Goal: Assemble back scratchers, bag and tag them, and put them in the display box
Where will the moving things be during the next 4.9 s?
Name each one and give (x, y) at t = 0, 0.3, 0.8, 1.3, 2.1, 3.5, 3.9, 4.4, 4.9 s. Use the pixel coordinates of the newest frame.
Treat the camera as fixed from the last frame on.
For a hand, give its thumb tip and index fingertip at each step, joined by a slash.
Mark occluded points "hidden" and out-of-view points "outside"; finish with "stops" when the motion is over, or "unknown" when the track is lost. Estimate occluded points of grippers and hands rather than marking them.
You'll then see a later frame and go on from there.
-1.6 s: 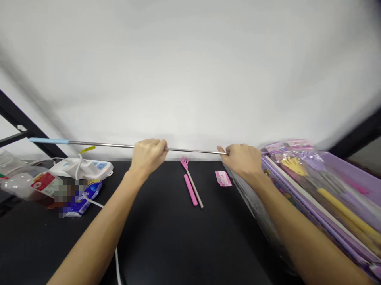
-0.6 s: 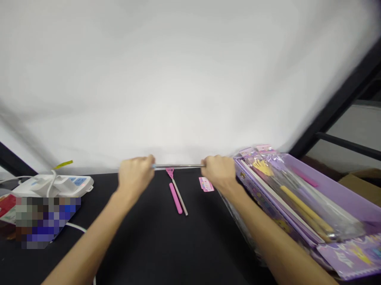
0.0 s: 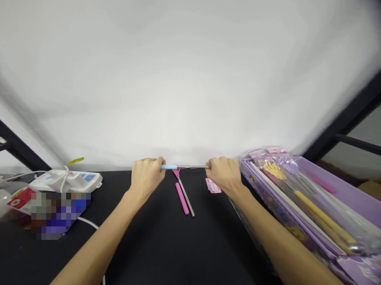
blue telescopic back scratcher: (182, 167) (184, 174) (186, 170) (191, 168) (194, 174) (194, 180) stops
clear plastic bag: (247, 222) (247, 222) (247, 222) (247, 222) (249, 216) stops
left hand: (163, 164)/(160, 167) (180, 176)/(178, 177) (181, 177)/(185, 175) (189, 175)/(192, 177) (191, 179)/(192, 182) (189, 184)/(191, 187) stops
right hand: (210, 165)/(212, 169) (193, 173)/(193, 177) (203, 166)/(201, 167) (204, 165)/(204, 164) (232, 191)/(232, 177) (233, 191)/(230, 177) (240, 196)/(234, 185) (234, 199)/(236, 186) (238, 193)/(232, 185)

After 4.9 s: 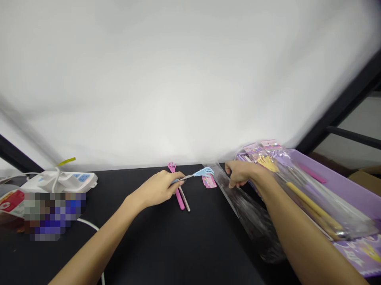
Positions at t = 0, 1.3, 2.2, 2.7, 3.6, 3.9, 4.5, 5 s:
blue telescopic back scratcher: (188, 177) (182, 176) (181, 176) (180, 176) (181, 170) (180, 169) (180, 165) (192, 155)
clear plastic bag: (244, 207) (208, 126) (209, 127) (206, 128) (215, 129) (216, 128) (217, 136) (217, 141)
left hand: (184, 182)/(185, 184) (178, 179)/(186, 175) (178, 179)/(185, 174) (177, 179)/(186, 174) (177, 174)/(186, 167) (177, 173)/(186, 166) (181, 168)/(181, 158) (181, 167)/(181, 156)
right hand: (232, 187)/(227, 179) (197, 150)/(200, 152) (200, 145)/(199, 152) (198, 146)/(197, 154) (199, 149)/(197, 155) (198, 149)/(196, 154) (192, 147)/(192, 153) (202, 142)/(199, 146)

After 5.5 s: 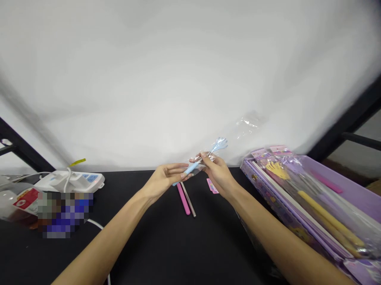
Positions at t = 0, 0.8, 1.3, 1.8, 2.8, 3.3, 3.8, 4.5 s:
blue telescopic back scratcher: (201, 160) (205, 160) (205, 157) (209, 156) (189, 161) (198, 178) (191, 211) (197, 234)
clear plastic bag: (221, 143) (211, 158) (206, 157) (210, 158) (190, 159) (200, 182) (194, 217) (198, 230)
left hand: (190, 175)/(191, 166) (187, 171)/(183, 174) (194, 179)/(186, 178) (190, 193)/(197, 173) (199, 192)/(195, 182) (188, 169)/(188, 174) (182, 168)/(179, 153) (193, 190)/(190, 163)
right hand: (201, 151)/(197, 157) (207, 147)/(205, 150) (203, 151)/(201, 153) (205, 148)/(203, 149) (191, 161)/(188, 160) (193, 165)/(195, 167) (186, 190)/(189, 193) (215, 192)/(212, 177)

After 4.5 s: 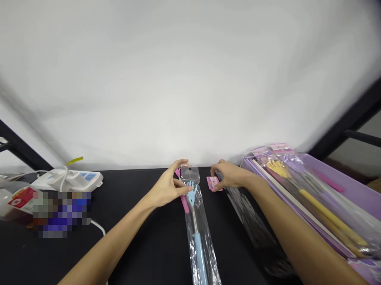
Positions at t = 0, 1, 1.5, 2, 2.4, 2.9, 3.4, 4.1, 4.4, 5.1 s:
blue telescopic back scratcher: (196, 234) (195, 234) (196, 237) (190, 235) (184, 236) (180, 236) (184, 235) (187, 232) (186, 235) (191, 243)
clear plastic bag: (198, 230) (197, 230) (198, 233) (191, 231) (185, 230) (181, 232) (184, 231) (188, 232) (187, 235) (192, 247)
pink label tag: (213, 184) (201, 170) (195, 167) (197, 164) (198, 164) (197, 167) (195, 169) (191, 168) (191, 169) (194, 168)
left hand: (193, 189)/(190, 162) (193, 191)/(189, 160) (196, 193)/(188, 154) (195, 191)/(196, 172) (195, 192)/(195, 165) (193, 191)/(193, 169) (193, 187)/(191, 166) (192, 183)/(190, 166) (192, 183)/(190, 168) (196, 184)/(194, 176)
right hand: (215, 191)/(213, 176) (204, 168)/(200, 164) (197, 162)/(193, 161) (200, 162)/(193, 162) (201, 162)/(196, 161) (199, 167)/(196, 163) (197, 165)/(196, 166) (194, 169)/(192, 167) (195, 168)/(191, 159) (195, 169)/(192, 161)

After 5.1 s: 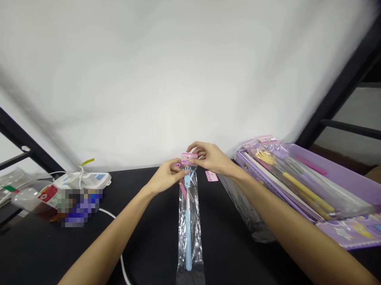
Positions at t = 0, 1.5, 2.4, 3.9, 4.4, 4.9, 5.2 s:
blue telescopic back scratcher: (188, 215) (303, 175) (290, 171) stops
pink claw with telescopic metal rod: (175, 161) (175, 161) (175, 161) (210, 148) (213, 153) (204, 154) (208, 153)
pink handle grip: (183, 192) (183, 192) (183, 192) (175, 162) (170, 182) (169, 161) (178, 163)
clear plastic bag: (189, 218) (305, 176) (290, 171) stops
pink label tag: (189, 159) (264, 136) (260, 140) stops
left hand: (192, 172)/(191, 167) (275, 171)/(277, 164) (179, 180)/(174, 181) (185, 160)/(185, 169) (195, 167)/(195, 181) (179, 159)/(177, 167) (187, 162)/(184, 172)
right hand: (191, 160)/(188, 153) (282, 163)/(284, 162) (194, 171)/(195, 169) (202, 138)/(207, 147) (202, 150)/(206, 156) (215, 130)/(214, 146) (205, 145)/(219, 156)

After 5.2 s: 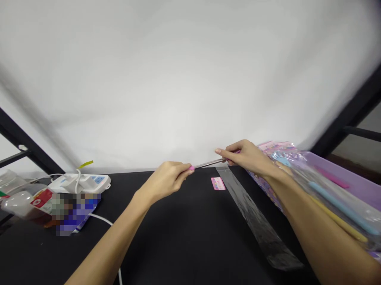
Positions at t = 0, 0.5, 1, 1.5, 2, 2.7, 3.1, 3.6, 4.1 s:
pink claw with telescopic metal rod: (217, 161) (209, 160) (195, 173) (189, 169) (186, 165) (183, 160) (170, 160) (158, 156) (151, 153)
pink handle grip: (183, 171) (178, 174) (159, 173) (142, 166) (129, 172) (103, 163) (56, 155) (21, 154) (19, 164)
left hand: (193, 170)/(189, 180) (198, 166)/(198, 177) (194, 175)/(196, 177) (172, 169)/(171, 171) (174, 170)/(175, 168) (167, 159)/(166, 160) (161, 155)/(159, 158) (151, 149)/(148, 153) (146, 147)/(143, 151)
right hand: (213, 152)/(229, 164) (212, 143)/(211, 157) (197, 175)/(200, 182) (201, 172)/(207, 180) (203, 162)/(227, 169) (218, 151)/(235, 162) (209, 149)/(218, 165) (214, 146)/(222, 160) (217, 145)/(218, 149)

